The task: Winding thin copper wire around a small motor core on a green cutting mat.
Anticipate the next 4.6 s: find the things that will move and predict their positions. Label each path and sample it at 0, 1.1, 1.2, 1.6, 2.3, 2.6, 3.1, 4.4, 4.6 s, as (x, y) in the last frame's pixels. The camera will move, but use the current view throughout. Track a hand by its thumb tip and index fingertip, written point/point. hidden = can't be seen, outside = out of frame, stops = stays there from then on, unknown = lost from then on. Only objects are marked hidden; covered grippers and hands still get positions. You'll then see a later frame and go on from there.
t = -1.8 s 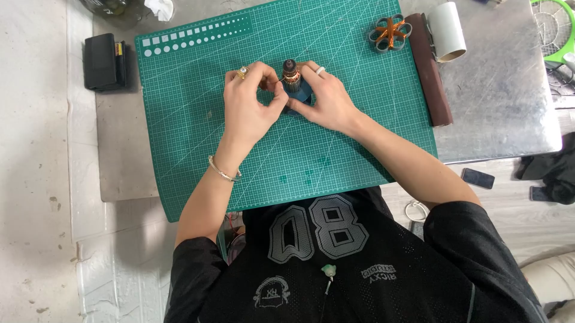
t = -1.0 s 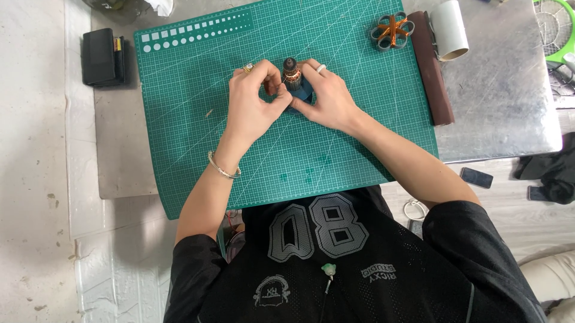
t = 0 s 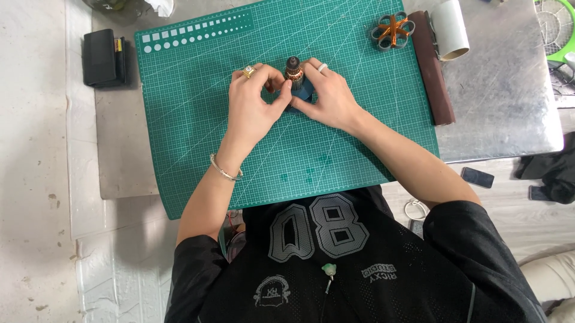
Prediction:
thin copper wire: (288, 80) (292, 90) stops
left hand: (290, 83)/(282, 89) (287, 98)/(292, 95) (290, 102)/(292, 101) (299, 103)/(297, 98) (293, 100)/(295, 92) (293, 99)/(289, 97) (299, 107)/(299, 88) (279, 97)/(289, 95) (281, 102)/(288, 106)
right hand: (288, 95)/(303, 84) (291, 101)/(294, 76) (291, 100)/(289, 64) (296, 102)/(300, 97) (299, 102)/(302, 104) (296, 106)/(297, 106) (297, 103)/(294, 104) (320, 81)/(315, 84) (320, 89)/(313, 92)

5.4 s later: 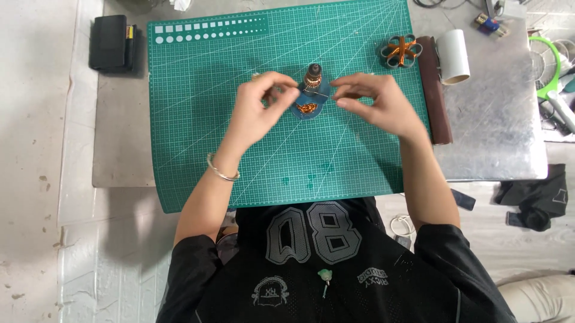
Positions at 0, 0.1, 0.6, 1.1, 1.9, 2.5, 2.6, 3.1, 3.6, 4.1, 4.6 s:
thin copper wire: (314, 92) (315, 92) (314, 91) (312, 94) (311, 93) (315, 100) (315, 103) (314, 107) (313, 102) (313, 97) (313, 94)
left hand: (297, 90)/(299, 87) (305, 92)/(305, 90) (305, 94)/(306, 92) (298, 86)/(297, 92) (293, 88)/(292, 83) (306, 103)/(310, 105) (307, 105)/(309, 108) (312, 113)/(314, 116) (318, 117)/(317, 117) (311, 108)/(309, 110) (294, 99)/(293, 114)
right hand: (337, 103)/(330, 86) (327, 103)/(323, 84) (323, 96)/(321, 92) (322, 102)/(324, 103) (330, 99)/(333, 104) (324, 103)/(328, 111) (321, 106)/(324, 111) (312, 113)/(319, 118) (321, 102)/(320, 110) (321, 100)/(323, 111) (335, 105)/(342, 117)

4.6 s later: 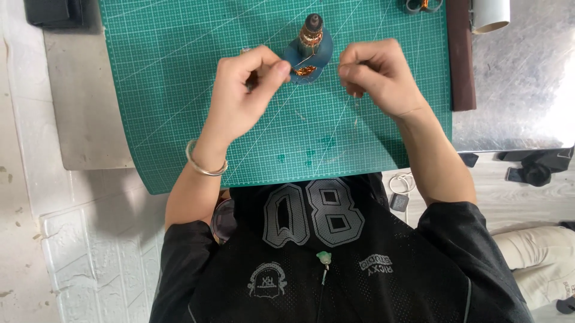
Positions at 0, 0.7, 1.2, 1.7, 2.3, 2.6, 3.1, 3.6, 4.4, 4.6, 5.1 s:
thin copper wire: (312, 57) (314, 77) (314, 61) (317, 90) (318, 73) (317, 62) (318, 78) (318, 78) (316, 69) (318, 76) (316, 77)
left hand: (287, 66)/(287, 84) (329, 103)/(327, 106) (288, 66)/(294, 61) (314, 94)/(316, 108) (325, 105)/(313, 110) (294, 66)/(302, 78) (316, 94)/(321, 107) (327, 103)/(323, 108) (307, 78)/(315, 84) (312, 95)/(319, 100) (328, 102)/(333, 101)
right hand: (341, 68)/(348, 86) (323, 70)/(313, 68) (338, 76)/(339, 88) (320, 104)/(305, 105) (325, 80)/(320, 88) (339, 73)/(338, 89) (325, 87)/(326, 100) (340, 62)/(332, 70) (332, 80)/(331, 85) (331, 82)/(327, 86) (329, 69)/(322, 74)

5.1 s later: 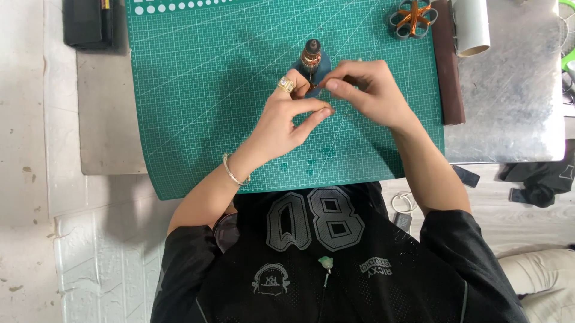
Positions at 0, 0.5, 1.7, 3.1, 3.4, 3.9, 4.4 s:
thin copper wire: (316, 90) (317, 87) (313, 78) (318, 81) (319, 85) (319, 96) (319, 85)
left hand: (327, 111)/(331, 111) (313, 94)/(305, 92) (297, 86)/(297, 98) (295, 89)/(302, 97) (305, 108)/(305, 121) (322, 117)/(321, 125) (317, 104)/(313, 95)
right hand: (328, 84)/(322, 88) (325, 89)/(331, 97) (330, 85)/(339, 98) (345, 91)/(348, 106) (341, 91)/(331, 103) (326, 92)/(323, 102) (329, 87)/(329, 97)

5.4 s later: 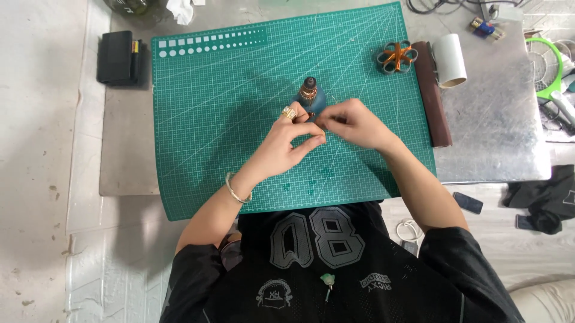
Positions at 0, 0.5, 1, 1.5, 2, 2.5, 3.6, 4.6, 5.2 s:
thin copper wire: (314, 119) (316, 116) (317, 114) (316, 119) (319, 116) (315, 105) (315, 113) (315, 107) (316, 117)
left hand: (322, 139)/(323, 143) (308, 125)/(304, 114) (302, 135)/(305, 146) (319, 136)/(321, 141) (315, 133)/(320, 121) (300, 115)/(306, 120) (319, 133)/(325, 132) (297, 123)/(303, 132) (325, 139)/(326, 142)
right hand: (324, 124)/(319, 132) (327, 112)/(330, 123) (338, 113)/(334, 120) (323, 116)/(319, 125) (324, 110)/(324, 122) (340, 106)/(340, 117) (321, 108)/(317, 118) (337, 115)/(332, 125) (327, 113)/(319, 118)

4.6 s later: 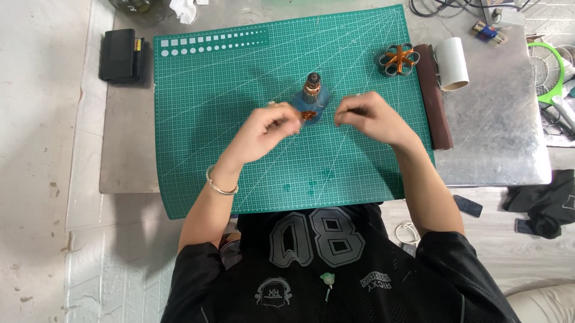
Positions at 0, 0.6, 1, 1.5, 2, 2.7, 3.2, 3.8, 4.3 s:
left hand: (298, 125)/(304, 134) (326, 141)/(326, 144) (327, 142)/(327, 141) (304, 119)/(307, 121) (321, 139)/(325, 143) (324, 137)/(322, 140) (298, 115)/(301, 114) (293, 119)/(297, 127) (291, 120)/(298, 131)
right hand: (338, 117)/(333, 128) (328, 115)/(320, 120) (323, 117)/(323, 126) (339, 115)/(339, 123) (323, 122)/(324, 130) (318, 123)/(313, 129) (347, 108)/(346, 117) (354, 105)/(354, 113) (356, 104)/(353, 112)

